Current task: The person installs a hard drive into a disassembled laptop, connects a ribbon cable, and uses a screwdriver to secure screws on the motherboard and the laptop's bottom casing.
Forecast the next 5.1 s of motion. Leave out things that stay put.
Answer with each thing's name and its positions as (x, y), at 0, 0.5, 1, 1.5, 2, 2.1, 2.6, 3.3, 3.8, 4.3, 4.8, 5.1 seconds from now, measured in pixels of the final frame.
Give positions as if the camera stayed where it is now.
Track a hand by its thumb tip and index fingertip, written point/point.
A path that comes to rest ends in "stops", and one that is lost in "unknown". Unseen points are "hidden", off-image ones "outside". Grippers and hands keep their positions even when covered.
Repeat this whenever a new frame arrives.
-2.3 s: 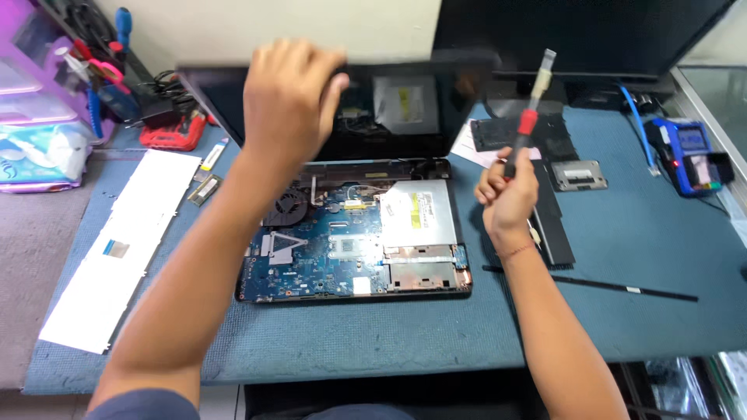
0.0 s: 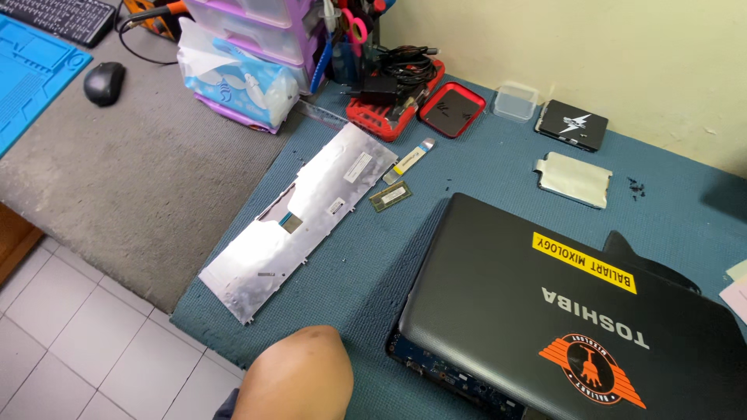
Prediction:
red and black screwdriver: hidden hidden hidden (356, 281) (335, 258) (332, 247) (331, 183) (348, 191) (369, 201) (366, 200) (314, 300) (276, 306)

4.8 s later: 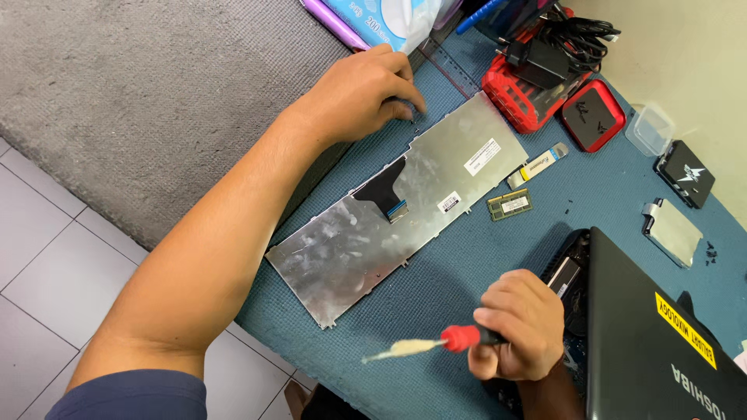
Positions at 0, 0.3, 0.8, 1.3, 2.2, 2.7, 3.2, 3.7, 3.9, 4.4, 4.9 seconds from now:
red and black screwdriver: (459, 338) (428, 348) (433, 340) (444, 229) (446, 171) (452, 171) (453, 173) stops
tiny black screw: hidden hidden hidden hidden (409, 104) (410, 107) (406, 114) (406, 112) (407, 115) (410, 114) (426, 138)
left hand: (410, 116)/(424, 112) (411, 115)/(422, 113) (409, 121)/(418, 116) (409, 116)/(412, 117) (397, 104)/(413, 104) (396, 103)/(414, 106) (391, 111)/(407, 112) (383, 111)/(403, 108) (388, 112)/(408, 113) (387, 112)/(407, 111) (390, 114)/(414, 105)
right hand: (476, 337)/(476, 314) (460, 358)/(469, 326) (463, 347)/(471, 321) (476, 272)/(492, 248) (458, 219)/(464, 188) (467, 219)/(473, 189) (469, 220)/(474, 190) (472, 222)/(475, 192) stops

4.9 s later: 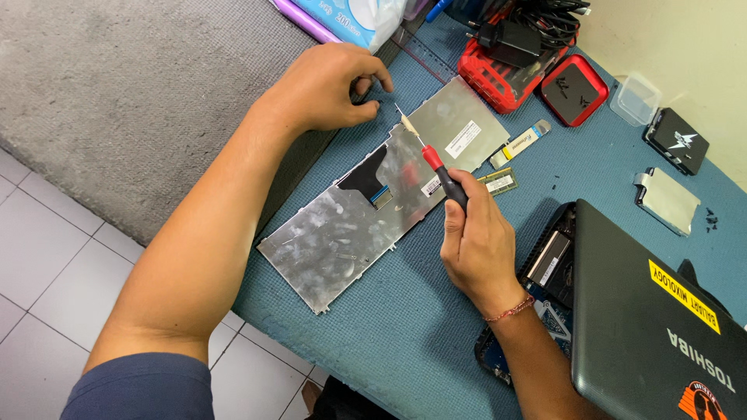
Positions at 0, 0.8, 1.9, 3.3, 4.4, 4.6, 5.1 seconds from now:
red and black screwdriver: (432, 157) (471, 248) outside outside outside outside outside
black Toshiba laptop: (648, 321) (648, 321) (648, 321) (648, 321) (663, 322) (731, 293) (701, 254)
tiny black screw: (398, 122) (433, 184) outside hidden hidden hidden hidden
left hand: (367, 105)/(389, 94) (447, 193)/(459, 161) outside outside outside outside outside
right hand: (452, 203)/(455, 173) (509, 322)/(492, 268) outside outside outside outside outside

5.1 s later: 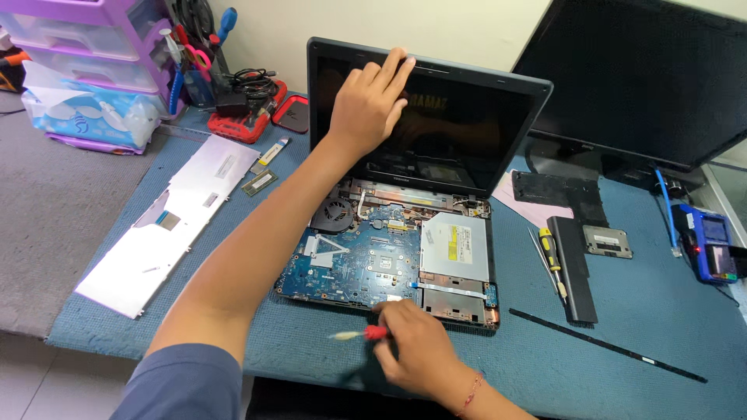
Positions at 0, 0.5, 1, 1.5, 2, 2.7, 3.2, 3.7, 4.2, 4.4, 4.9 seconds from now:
red and black screwdriver: (375, 333) (401, 214) (403, 230) (411, 227) (407, 231) (408, 235) (411, 230) (413, 234) (415, 237) (418, 237) (411, 234)
tiny black screw: hidden hidden hidden (361, 188) (362, 191) (363, 200) (367, 196) (366, 202) (367, 205) (370, 209) (371, 213)
left hand: (404, 99)/(410, 61) (370, 189)/(376, 175) (368, 197)/(370, 196) (357, 192)/(354, 185) (361, 200)/(354, 186) (361, 199)/(356, 187) (362, 194)/(355, 186) (363, 199)/(363, 198) (364, 200)/(365, 202) (366, 205)/(369, 207) (367, 209)/(370, 207)
right hand: (383, 341)/(385, 331) (418, 226)/(415, 219) (421, 237)/(415, 230) (425, 236)/(420, 230) (423, 239)/(418, 233) (425, 242)/(420, 236) (425, 233)/(419, 229) (431, 236)/(421, 236) (431, 240)/(422, 240) (432, 240)/(425, 240) (426, 245)/(422, 234)

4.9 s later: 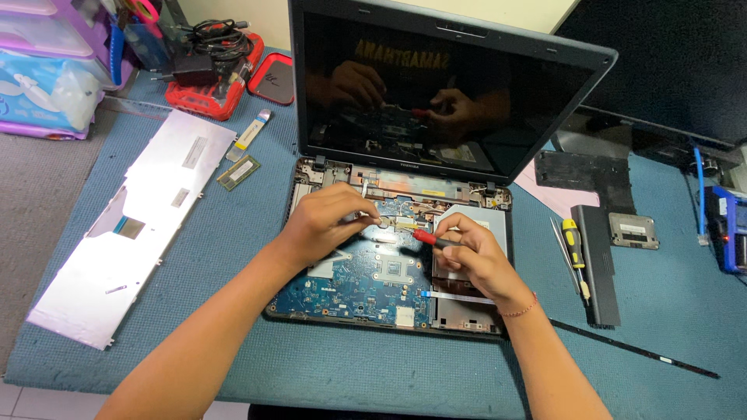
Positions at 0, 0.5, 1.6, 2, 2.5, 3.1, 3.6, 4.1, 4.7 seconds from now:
red and black screwdriver: (425, 237) (459, 206) (427, 195) (401, 178) (398, 180) (403, 184) (411, 179) (409, 177) (402, 182)
tiny black screw: (382, 223) hidden hidden hidden hidden (371, 203) (373, 199) hidden hidden
left hand: (376, 216)/(381, 217) (381, 233)/(388, 203) (361, 225)/(351, 186) (360, 224)/(348, 185) (360, 221)/(352, 188) (367, 206)/(370, 202) (369, 204)/(368, 198) (379, 230)/(374, 178) (376, 235)/(371, 180)
right hand: (444, 252)/(438, 236) (480, 212)/(473, 196) (429, 199)/(433, 184) (403, 173)/(403, 162) (399, 179)/(400, 165) (413, 185)/(410, 168) (425, 180)/(421, 163) (412, 179)/(422, 163) (397, 183)/(408, 166)

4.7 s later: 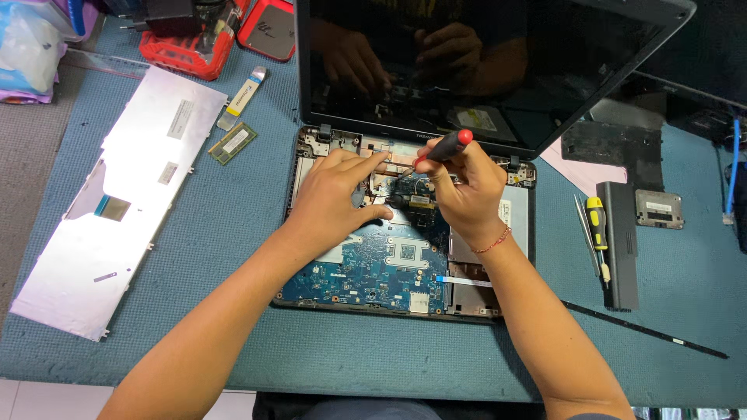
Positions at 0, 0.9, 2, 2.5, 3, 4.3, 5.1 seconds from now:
red and black screwdriver: (426, 161) (425, 150) (434, 145) (438, 133) (438, 137) (468, 114) (528, 101)
left hand: (393, 217)/(388, 156) (431, 130)/(476, 101) (455, 118)/(487, 74) (461, 134)/(481, 89) (470, 146)/(481, 96) (461, 137)/(477, 86) (463, 101)/(463, 100)
right hand: (420, 162)/(432, 142) (418, 162)/(422, 142) (415, 163)/(423, 144) (413, 160)/(428, 147) (417, 161)/(432, 147) (448, 136)/(457, 109) (533, 100)/(553, 88)

